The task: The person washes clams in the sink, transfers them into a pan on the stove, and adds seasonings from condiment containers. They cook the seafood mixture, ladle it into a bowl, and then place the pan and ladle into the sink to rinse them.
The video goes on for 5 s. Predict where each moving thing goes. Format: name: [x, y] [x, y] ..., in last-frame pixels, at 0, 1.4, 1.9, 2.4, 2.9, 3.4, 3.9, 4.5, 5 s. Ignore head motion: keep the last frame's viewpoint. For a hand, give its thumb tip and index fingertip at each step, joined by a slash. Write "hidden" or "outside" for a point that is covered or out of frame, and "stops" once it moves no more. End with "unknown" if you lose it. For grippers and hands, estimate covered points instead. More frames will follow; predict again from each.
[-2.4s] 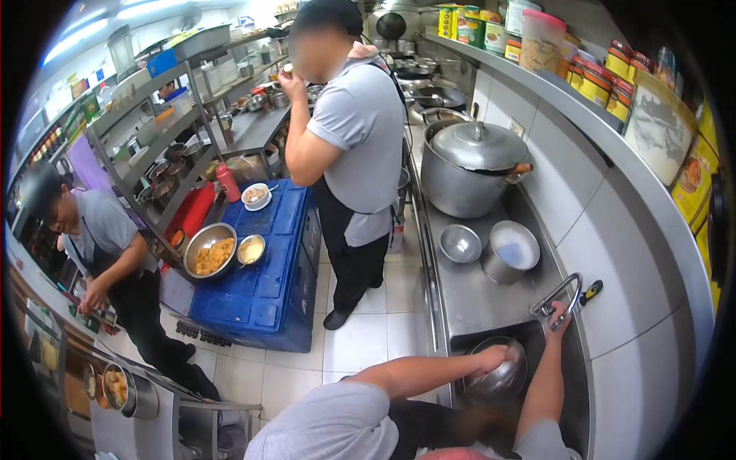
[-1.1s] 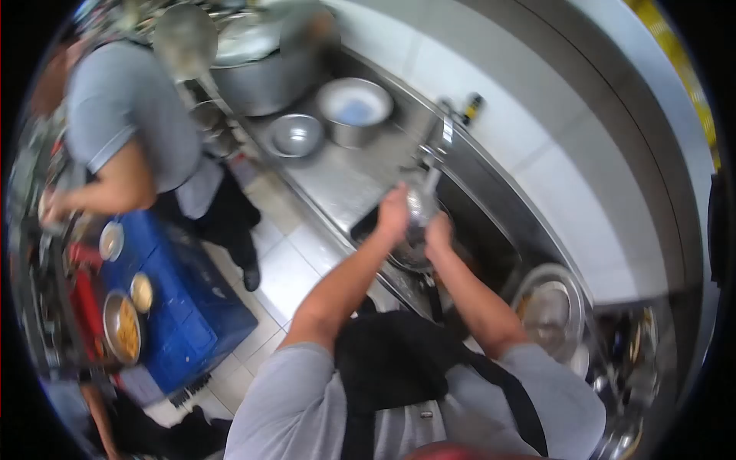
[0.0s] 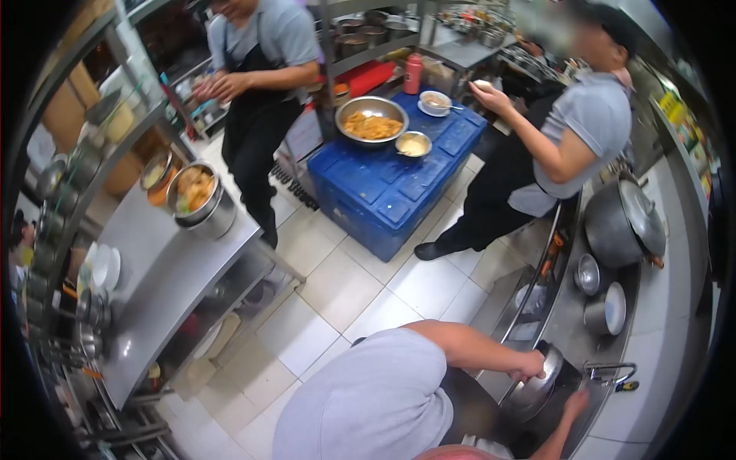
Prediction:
steel mixing bowl: [537, 383] [147, 404] [69, 348] [87, 340] [86, 346] [85, 353] stops
left hand: [543, 381]/[543, 378] outside outside outside outside outside outside outside outside
right hand: [585, 391]/[584, 392] [151, 377]/[157, 377] [59, 332]/[60, 332] [85, 337]/[87, 330] outside outside unknown

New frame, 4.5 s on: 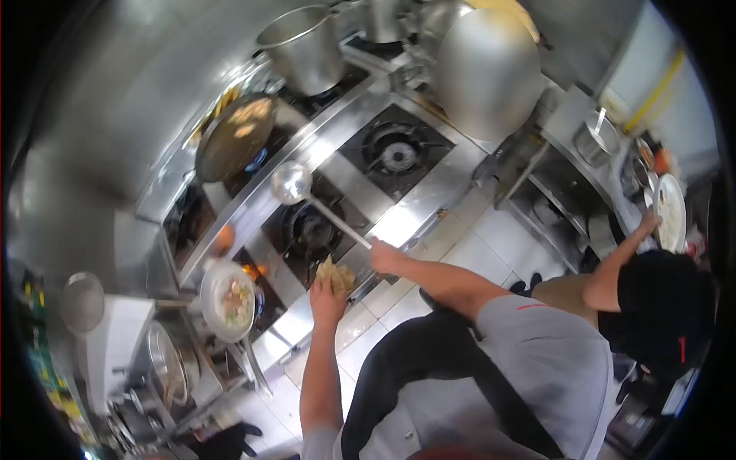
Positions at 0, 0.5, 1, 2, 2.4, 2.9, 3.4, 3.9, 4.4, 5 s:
steel ladle with wooden handle: [339, 223] [373, 217] [537, 218] [573, 121] [586, 119] [618, 123] [625, 126] [623, 116] [634, 123] [640, 127]
small metal seasoning spoon: hidden hidden hidden [648, 208] [660, 203] [661, 208] [664, 189] [659, 194] [672, 189] [679, 193]
left hand: [344, 291]/[328, 277] [347, 285]/[338, 268] [561, 244]/[558, 235] [621, 85]/[617, 93] [637, 72]/[636, 85] [669, 97]/[667, 111] [672, 101]/[670, 115] [664, 90]/[662, 103] [675, 104]/[672, 116] [679, 110]/[677, 124]
right hand: [369, 260]/[372, 250] [418, 251]/[420, 253] [589, 250]/[566, 257] [657, 223]/[657, 222] [667, 212]/[667, 211] [670, 222]/[670, 222] [671, 200]/[671, 198] [669, 205]/[668, 208] [678, 202]/[679, 202] [687, 209]/[687, 210]

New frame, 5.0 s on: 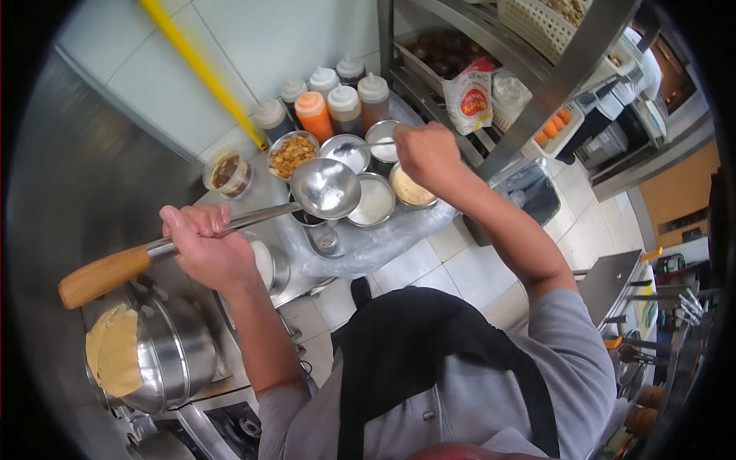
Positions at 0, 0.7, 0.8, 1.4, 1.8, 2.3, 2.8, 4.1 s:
steel ladle with wooden handle: [230, 225] [279, 224] [282, 222] [189, 279] [162, 269] [182, 237] [213, 223] [186, 245]
small metal seasoning spoon: [369, 144] [426, 183] [427, 179] [407, 181] [426, 180] stops
squeeze bottle of amber liquid: [374, 100] [374, 100] [374, 100] [374, 100] [374, 100] [370, 97] [374, 81] [369, 79]
left hand: [158, 213]/[194, 237] [189, 209]/[223, 235] [199, 203]/[234, 230] [115, 297]/[146, 308] [90, 300]/[114, 311] [98, 249]/[124, 265] [109, 243]/[148, 266] [96, 295]/[140, 304]
right hand: [407, 145]/[408, 145] [458, 189]/[458, 188] [463, 185]/[464, 183] [408, 180]/[409, 174] [328, 186]/[331, 183] [363, 110]/[372, 80] [371, 91]/[378, 65] [380, 101]/[367, 64]

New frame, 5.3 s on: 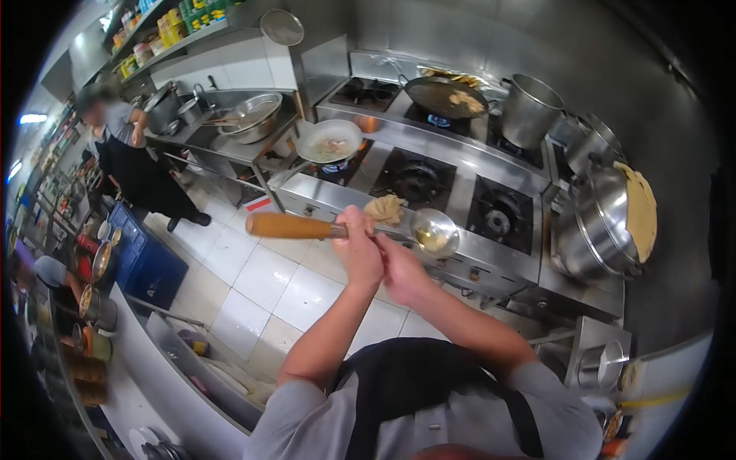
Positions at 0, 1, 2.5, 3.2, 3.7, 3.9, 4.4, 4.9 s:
steel ladle with wooden handle: [362, 232] [360, 154] [345, 152] [357, 158] stops
left hand: [351, 207]/[361, 227] [271, 210]/[272, 212] [258, 256]/[259, 264] [361, 377]/[367, 382] [419, 403]/[417, 404] [489, 445]/[488, 444] outside outside
right hand: [379, 237]/[365, 240] [352, 154]/[358, 153] [340, 161]/[340, 159] [325, 113]/[315, 113] [367, 353]/[364, 351] [358, 350]/[354, 348] [414, 421]/[407, 420] [381, 370]/[376, 365]

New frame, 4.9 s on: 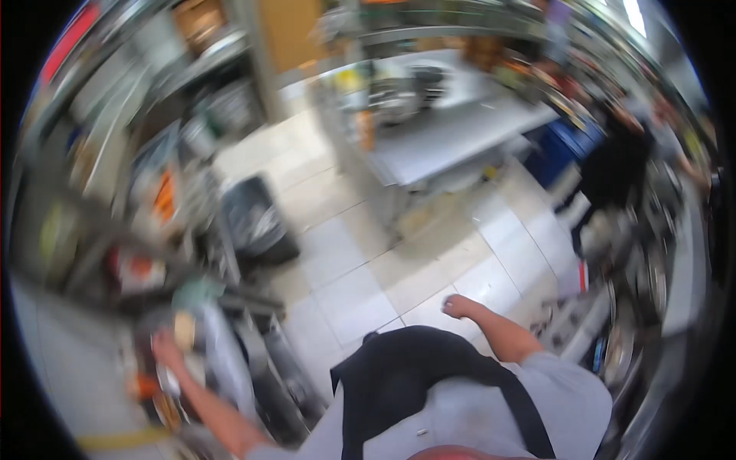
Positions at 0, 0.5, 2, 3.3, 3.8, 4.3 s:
beige cloth: [557, 380] [557, 380] [595, 401] [554, 403] stops
left hand: [168, 330]/[167, 331] [352, 235]/[339, 216] [519, 288]/[517, 287] [496, 263]/[487, 257] [502, 256]/[495, 253] [468, 248]/[461, 247]
right hand: [442, 312]/[447, 311] [492, 338]/[491, 342] [589, 398]/[586, 398] [491, 370]/[485, 374] [529, 339]/[525, 345] [529, 336]/[527, 341]

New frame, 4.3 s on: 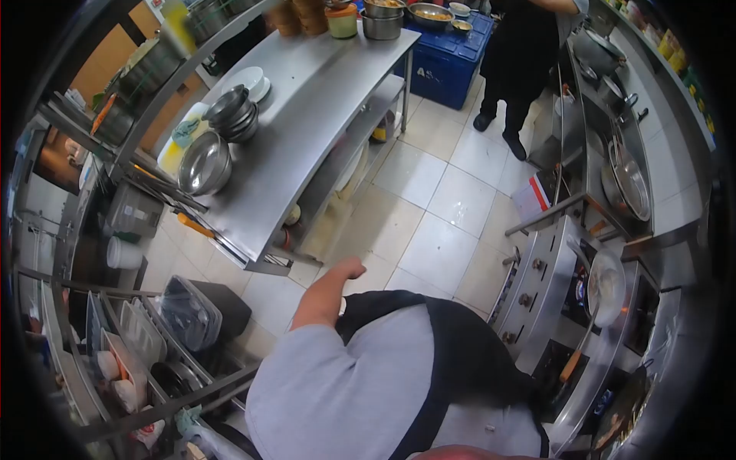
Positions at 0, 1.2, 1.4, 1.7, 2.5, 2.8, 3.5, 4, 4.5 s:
steel ladle with wooden handle: [587, 330] [587, 330] [587, 330] [587, 330] [586, 316] [589, 309] [589, 313] [580, 329] [587, 339]
left hand: [364, 272]/[358, 272] [392, 240]/[384, 240] [372, 227]/[362, 230] [378, 216]/[370, 217] [401, 227]/[392, 228] [402, 230]/[392, 232] [403, 235]/[392, 235] [414, 233]/[405, 232] [415, 245]/[406, 244]
right hand: [479, 330]/[480, 333] [486, 300]/[487, 304] [479, 290]/[481, 293] [549, 278]/[553, 275] [576, 331]/[572, 330] [580, 321]/[575, 322] [579, 320]/[579, 324] [559, 344]/[560, 347] [561, 365]/[566, 366]

